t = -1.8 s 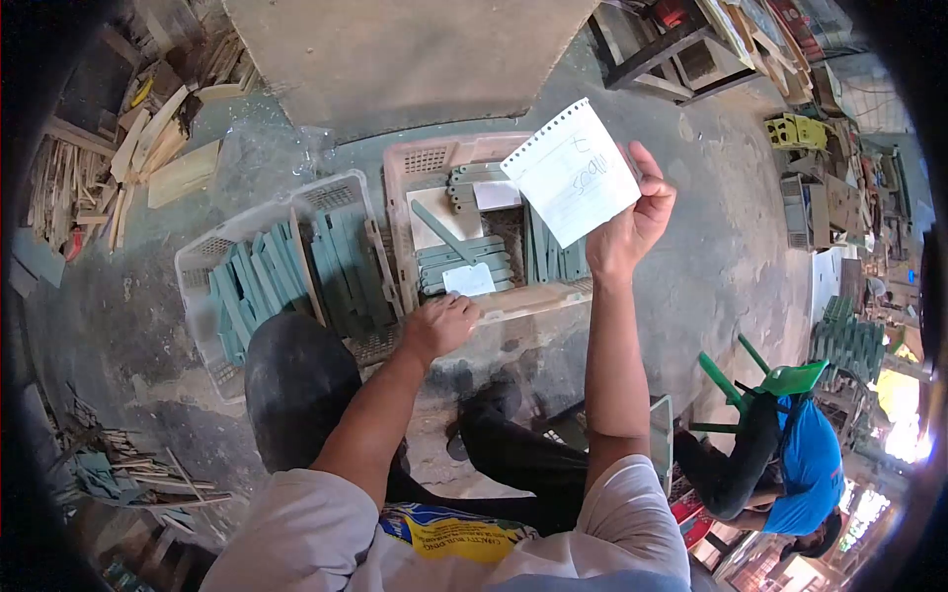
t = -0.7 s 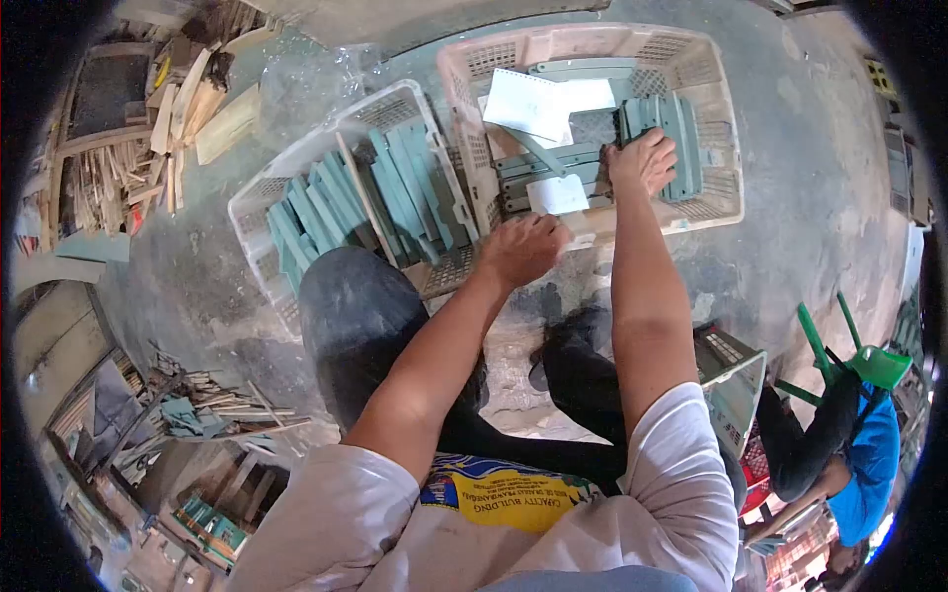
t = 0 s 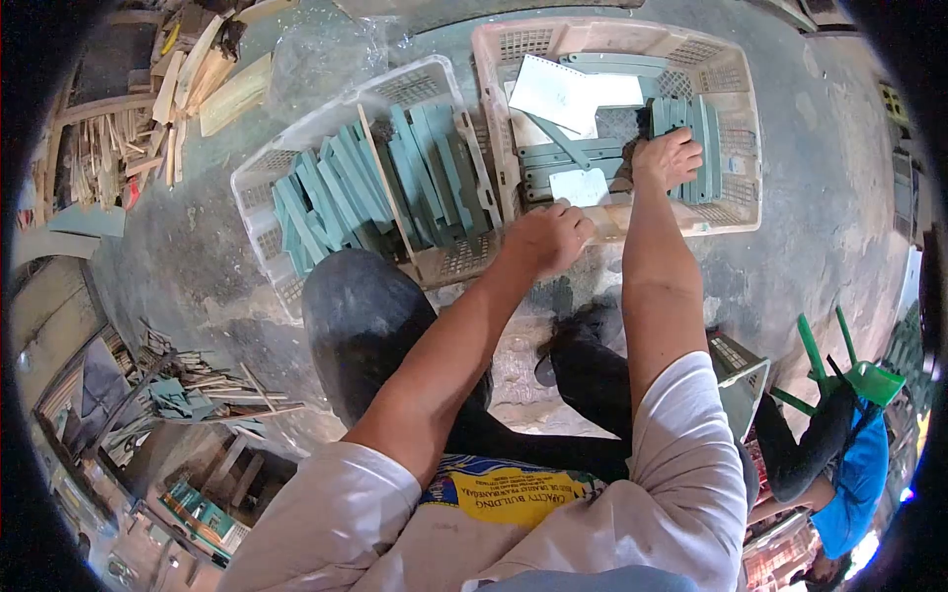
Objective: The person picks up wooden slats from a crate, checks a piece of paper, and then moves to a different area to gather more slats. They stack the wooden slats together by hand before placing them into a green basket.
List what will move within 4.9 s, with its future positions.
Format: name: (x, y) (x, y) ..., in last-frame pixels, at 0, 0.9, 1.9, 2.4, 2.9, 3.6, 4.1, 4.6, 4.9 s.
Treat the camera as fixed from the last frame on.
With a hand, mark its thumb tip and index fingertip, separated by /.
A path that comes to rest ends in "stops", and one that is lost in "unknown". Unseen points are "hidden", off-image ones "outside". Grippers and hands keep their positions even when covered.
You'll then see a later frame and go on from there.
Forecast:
bundle of teal wooden slats: (670, 130) (665, 267) (622, 334) (626, 321) (625, 316) (628, 297) (644, 298) (651, 311) (642, 316)
left hand: (579, 246)/(578, 230) (675, 260)/(688, 253) (648, 313)/(662, 299) (650, 300)/(665, 291) (649, 297)/(666, 282) (648, 283)/(662, 263) (660, 305)/(682, 270) (661, 305)/(686, 273) (659, 293)/(686, 273)
right hand: (652, 144)/(684, 139) (642, 277)/(695, 226) (623, 365)/(680, 301) (628, 360)/(681, 288) (623, 352)/(681, 283) (666, 334)/(682, 312) (664, 330)/(690, 303) (667, 350)/(699, 309) (648, 345)/(688, 303)

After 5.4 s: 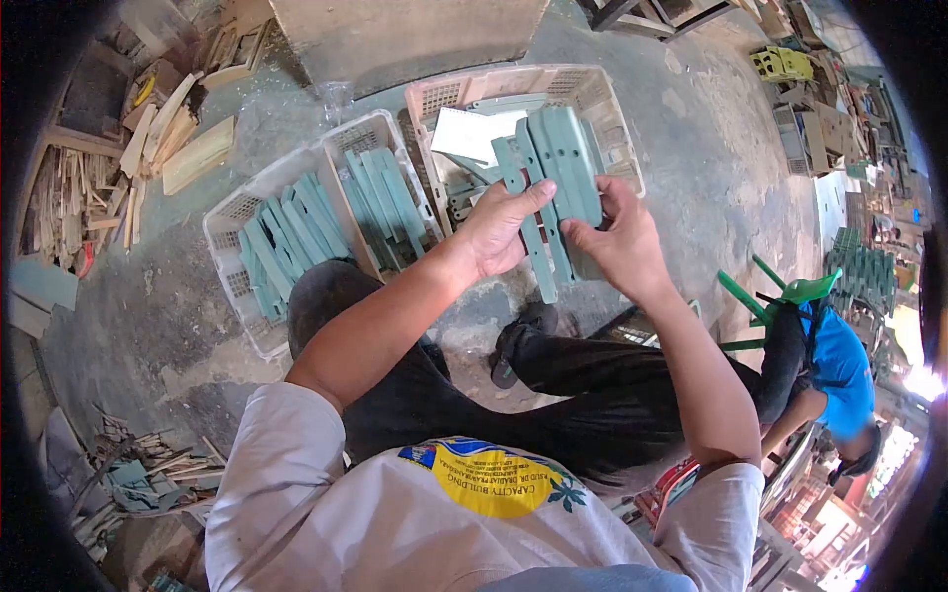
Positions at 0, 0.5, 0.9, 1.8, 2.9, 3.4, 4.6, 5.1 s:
bundle of teal wooden slats: (551, 198) (554, 196) (558, 190) (551, 211) (515, 217) (502, 181) (520, 182) (525, 176)
left hand: (549, 183)/(560, 174) (535, 168)/(558, 169) (527, 157)/(552, 158) (524, 166)/(541, 175) (483, 171)/(537, 194) (506, 160)/(509, 173) (525, 161)/(526, 178) (521, 146)/(534, 163)
right hand: (569, 223)/(589, 189) (559, 221)/(580, 189) (570, 213)/(583, 181) (545, 217)/(555, 196) (514, 242)/(530, 202) (542, 179)/(534, 183) (591, 163)/(591, 159) (586, 184)/(587, 183)

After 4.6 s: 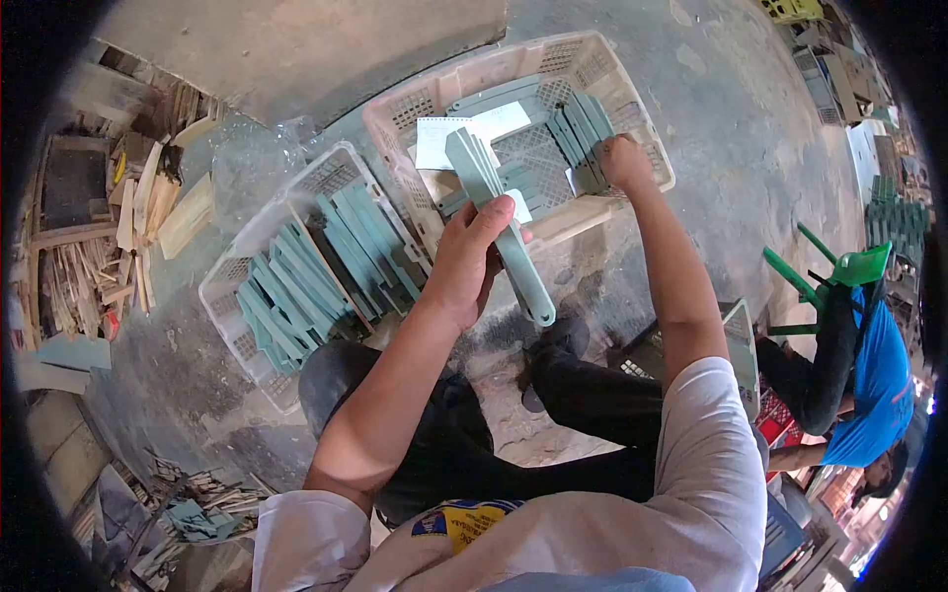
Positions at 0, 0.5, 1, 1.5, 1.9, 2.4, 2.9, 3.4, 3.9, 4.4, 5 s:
bundle of teal wooden slats: (499, 222) (507, 210) (557, 153) (559, 156) (562, 156) (557, 155) (575, 133) (602, 169) (562, 246) (563, 254) (494, 237)
left hand: (497, 197)/(510, 210) (488, 176)/(521, 184) (550, 128)/(567, 146) (561, 135)/(564, 145) (562, 134)/(564, 142) (559, 139)/(554, 144) (573, 117)/(592, 117) (611, 162)/(612, 139) (572, 240)/(574, 202) (579, 255)/(577, 211) (504, 190)/(532, 170)
right hand: (605, 151)/(605, 146) (601, 184)/(603, 180) (594, 154)/(624, 154) (587, 167)/(623, 151) (584, 167)/(622, 150) (593, 154)/(602, 148) (596, 139)/(601, 136) (612, 202)/(622, 188) (602, 287)/(611, 264) (596, 312)/(612, 287) (516, 308)/(537, 281)

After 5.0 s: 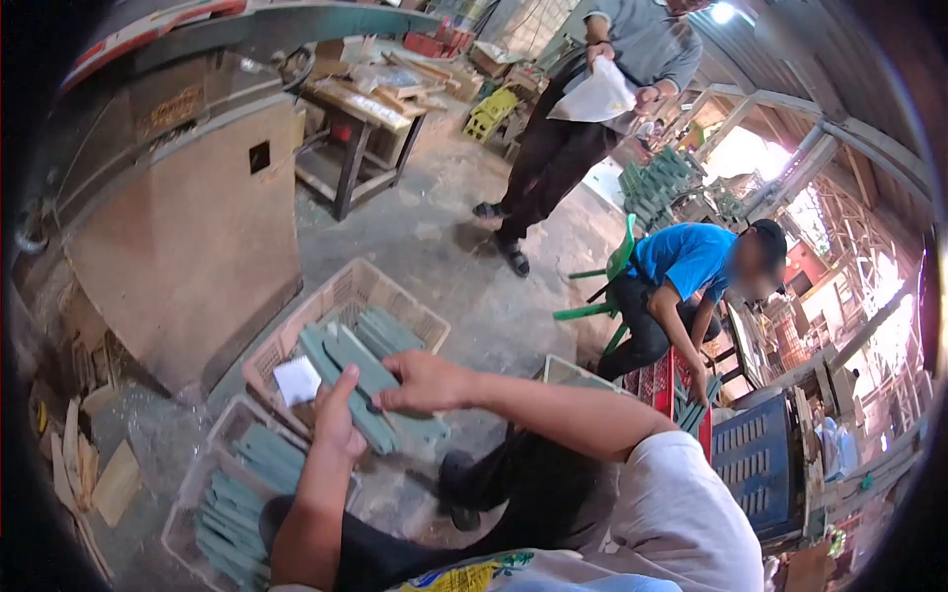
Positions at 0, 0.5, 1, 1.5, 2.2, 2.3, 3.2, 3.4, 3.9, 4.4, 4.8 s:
bundle of teal wooden slats: (355, 388) (318, 382) (306, 379) (306, 373) (289, 376) (290, 377) (325, 384) (334, 385) (321, 379) (329, 376) (338, 377)
white plastic bag: (595, 95) (595, 95) (577, 162) (527, 175) hidden hidden hidden hidden hidden hidden hidden
teal wooden slat: hidden (380, 337) (577, 158) (592, 119) hidden outside (363, 376) (363, 379) (368, 359) hidden hidden
left hand: (349, 367)/(357, 356) (311, 361)/(315, 348) (298, 353)/(301, 353) (306, 355)/(309, 351) (293, 359)/(293, 357) (292, 358)/(292, 357) (325, 362)/(331, 360) (330, 363)/(336, 360) (312, 361)/(322, 343) (313, 367)/(327, 350) (326, 373)/(340, 363)
right hand: (377, 403)/(382, 395) (364, 345)/(368, 345) (553, 174)/(597, 157) (570, 94)/(573, 95) unknown

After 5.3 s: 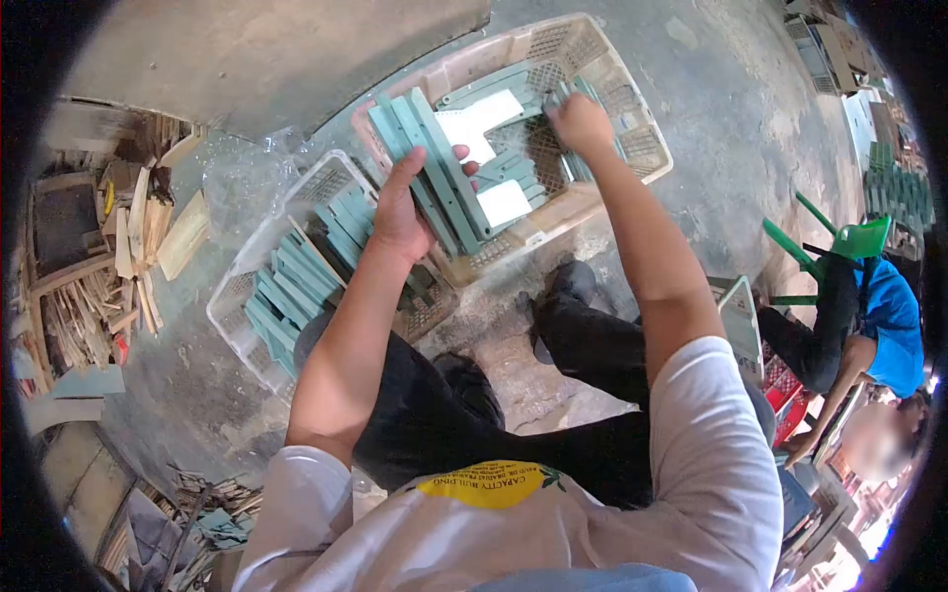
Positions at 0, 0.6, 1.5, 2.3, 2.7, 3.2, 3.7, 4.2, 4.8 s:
bundle of teal wooden slats: (432, 172) (443, 178) (435, 171) (414, 173) (421, 168) (415, 166) (397, 182) (391, 172) (400, 167)
teal wooden slat: hidden (584, 126) (553, 73) hidden hidden hidden hidden hidden hidden
pair of teal wooden slats: hidden hidden hidden (567, 125) (553, 111) (443, 122) (411, 125) hidden hidden
left hand: (419, 147)/(454, 147) (434, 148)/(460, 147) (387, 135)/(448, 131) (387, 135)/(424, 129) (381, 130)/(428, 125) (381, 133)/(438, 124) (348, 138)/(423, 117) (322, 149)/(416, 112) (329, 147)/(423, 115)
right hand: (551, 110)/(564, 108) (575, 136)/(586, 130) (560, 66)/(529, 66) (562, 150)/(576, 146) (549, 128)/(550, 129) (439, 158)/(476, 155) (399, 178)/(432, 149) (532, 78)/(535, 85) (584, 136)/(593, 136)

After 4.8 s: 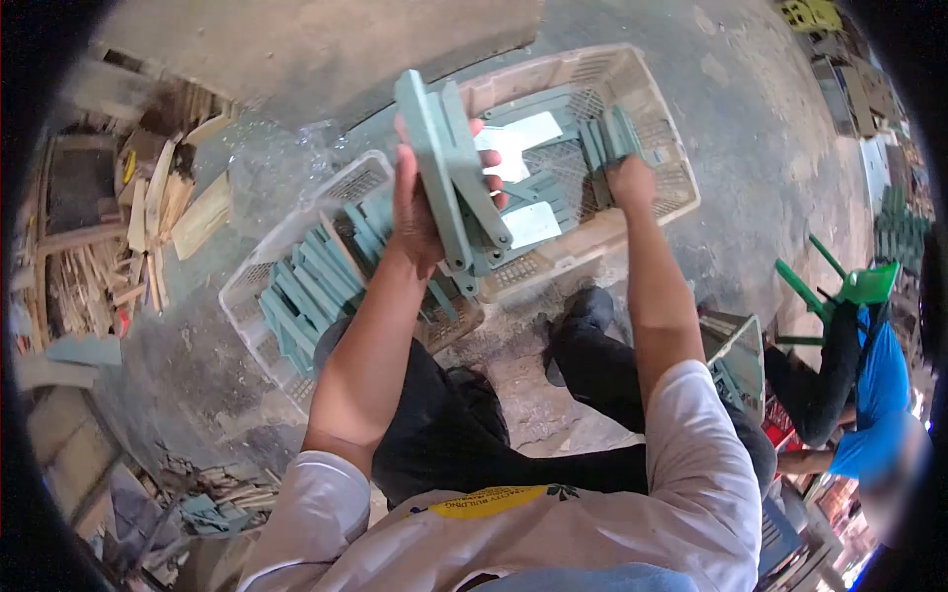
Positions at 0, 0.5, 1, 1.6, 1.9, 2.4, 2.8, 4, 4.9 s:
bundle of teal wooden slats: (450, 178) (440, 174) (448, 174) (458, 177) (458, 177) (451, 174) (442, 174) (472, 177) (453, 174)
teal wooden slats: (619, 148) (483, 144) (484, 153) hidden hidden hidden hidden hidden hidden
teal wooden slat: hidden hidden hidden (605, 152) (620, 139) (489, 153) (482, 155) hidden hidden
pair of teal wooden slats: hidden hidden hidden hidden hidden hidden (623, 148) (638, 104) (482, 161)
left hand: (383, 147)/(477, 128) (368, 144)/(464, 114) (362, 146)/(468, 114) (381, 144)/(486, 124) (384, 141)/(482, 122) (371, 142)/(462, 119) (350, 153)/(452, 108) (399, 140)/(483, 123) (361, 152)/(467, 113)
right hand: (618, 166)/(626, 166) (509, 155)/(517, 131) (592, 169)/(613, 158) (599, 168)/(613, 163) (608, 145)/(613, 145) (493, 158)/(506, 130) (627, 158)/(641, 156) (637, 109)/(621, 97) (618, 132)/(631, 136)

